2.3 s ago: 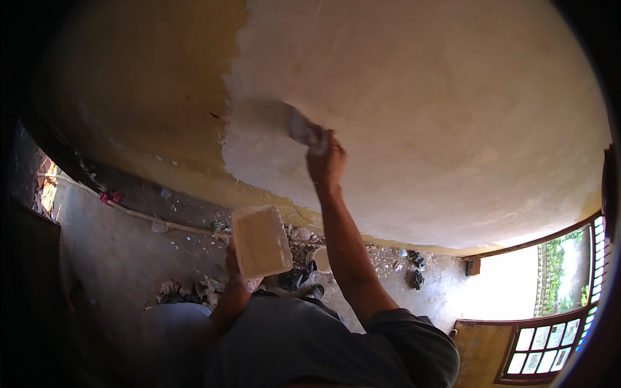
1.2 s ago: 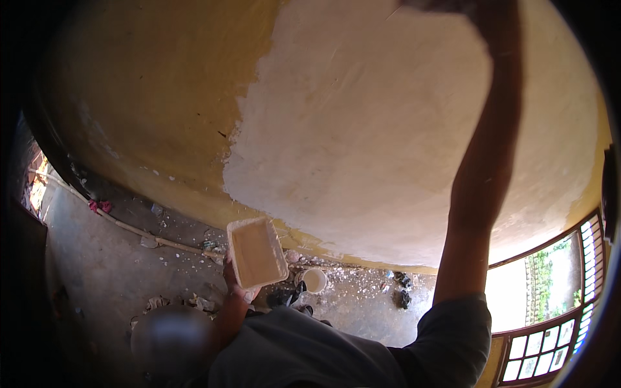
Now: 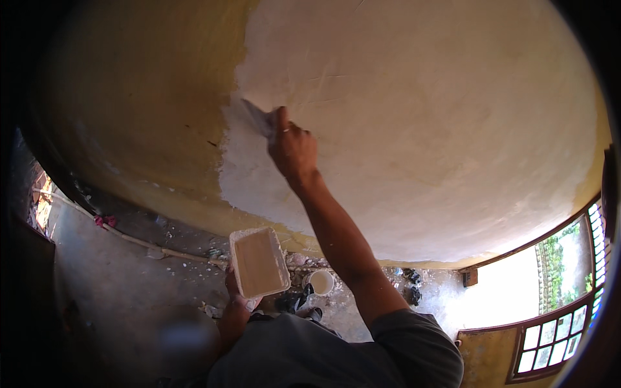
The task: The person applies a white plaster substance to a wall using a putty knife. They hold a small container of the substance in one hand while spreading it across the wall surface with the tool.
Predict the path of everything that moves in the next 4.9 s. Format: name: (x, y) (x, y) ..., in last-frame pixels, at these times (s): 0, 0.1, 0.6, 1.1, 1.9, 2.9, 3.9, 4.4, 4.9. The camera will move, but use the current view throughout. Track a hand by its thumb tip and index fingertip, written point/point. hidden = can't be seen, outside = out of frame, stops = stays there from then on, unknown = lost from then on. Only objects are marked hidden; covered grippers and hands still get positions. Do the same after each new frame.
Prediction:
wide putty knife: (259, 118) (318, 114) (309, 88) (247, 144) outside (523, 63) (446, 9) (506, 10) (485, 38)
left hand: (232, 260)/(250, 250) (227, 262)/(245, 252) (229, 258)/(247, 248) (227, 262)/(245, 251) (222, 250)/(242, 237) (217, 254)/(239, 238) (222, 248)/(246, 235) stops
right hand: (281, 133)/(281, 115) (328, 120)/(339, 110) (318, 90)/(334, 80) (265, 158)/(265, 144) outside (542, 62)/(542, 66) (473, 16)/(474, 22) unknown

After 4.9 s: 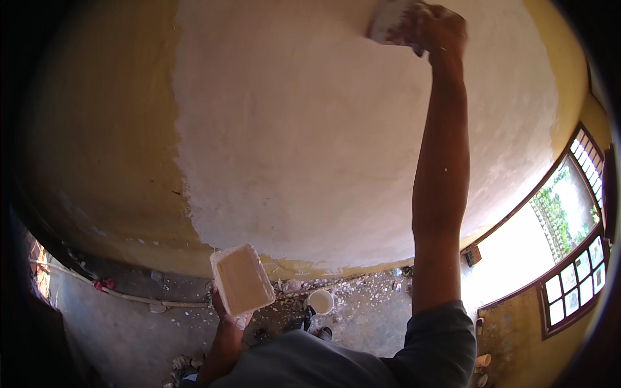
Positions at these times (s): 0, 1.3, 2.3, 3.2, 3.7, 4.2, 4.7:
wide putty knife: (396, 22) (367, 73) (367, 134) (343, 61) (386, 95) (369, 182) (282, 260)
rectangular plastic plaster container: (242, 279) (256, 279) (263, 280) (267, 278) (272, 279) stops
left hand: (213, 282)/(232, 267) (227, 279)/(246, 262) (235, 277)/(256, 261) (239, 276)/(259, 264) (243, 274)/(266, 263) (248, 275)/(266, 264) (251, 269)/(269, 259)
right hand: (422, 7)/(420, 16) (387, 63)/(393, 58) (388, 137)/(385, 143) (359, 60)/(370, 49) (400, 100)/(408, 102) (375, 187)/(375, 188) (301, 272)/(294, 267)

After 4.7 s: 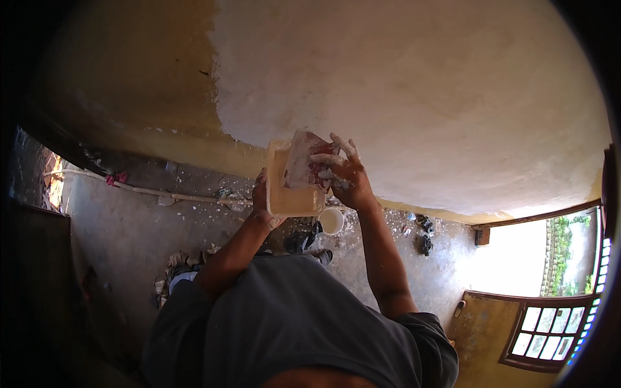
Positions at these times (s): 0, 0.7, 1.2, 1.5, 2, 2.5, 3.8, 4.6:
wide putty knife: (307, 160) (470, 90) (443, 104) (469, 32) (427, 72) (397, 146) (417, 125) hidden
rectangular plastic plaster container: (291, 184) (291, 176) (285, 176) (293, 174) (287, 176) (287, 176) (279, 178) (284, 183)
left hand: (269, 164)/(292, 157) (259, 167)/(282, 158) (256, 164)/(281, 155) (262, 163)/(288, 157) (255, 168)/(281, 160) (258, 168)/(280, 160) (247, 173)/(271, 163) (255, 180)/(273, 170)
right hand: (324, 179)/(318, 171) (477, 104)/(478, 104) (450, 116)/(452, 111) (491, 19)/(490, 16) (433, 85)/(434, 87) (406, 150)/(406, 150) (421, 131)/(420, 130) (342, 225)/(339, 224)

